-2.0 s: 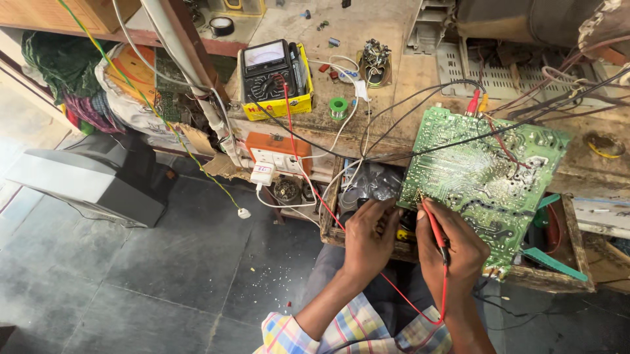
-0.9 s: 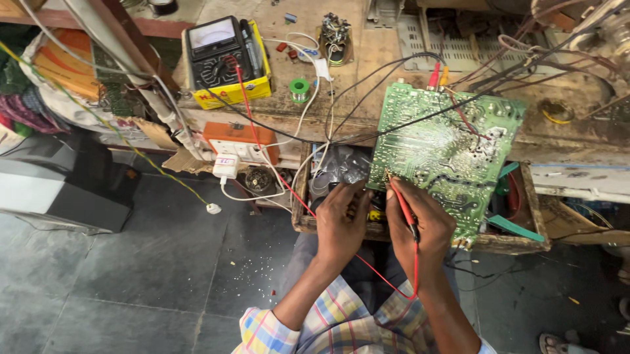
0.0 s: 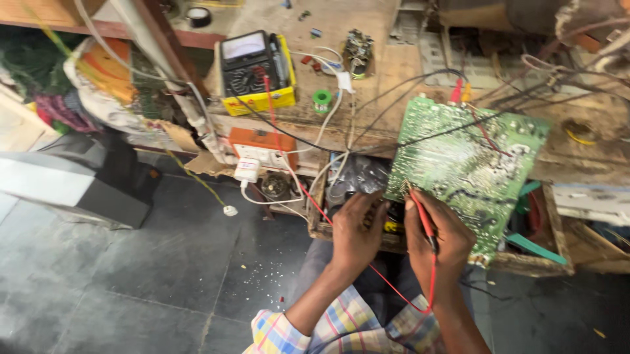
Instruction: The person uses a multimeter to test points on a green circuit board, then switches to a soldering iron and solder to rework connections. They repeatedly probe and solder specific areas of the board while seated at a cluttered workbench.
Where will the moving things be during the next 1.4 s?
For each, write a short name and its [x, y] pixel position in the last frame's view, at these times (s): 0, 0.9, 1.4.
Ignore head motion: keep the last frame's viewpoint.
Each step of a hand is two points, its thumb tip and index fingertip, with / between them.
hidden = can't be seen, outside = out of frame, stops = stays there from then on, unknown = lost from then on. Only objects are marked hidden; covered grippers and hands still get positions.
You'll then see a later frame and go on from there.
red multimeter test probe: [424, 218] [415, 235] [412, 233]
right hand: [410, 203]/[416, 188] [403, 216]/[409, 201] [403, 217]/[409, 201]

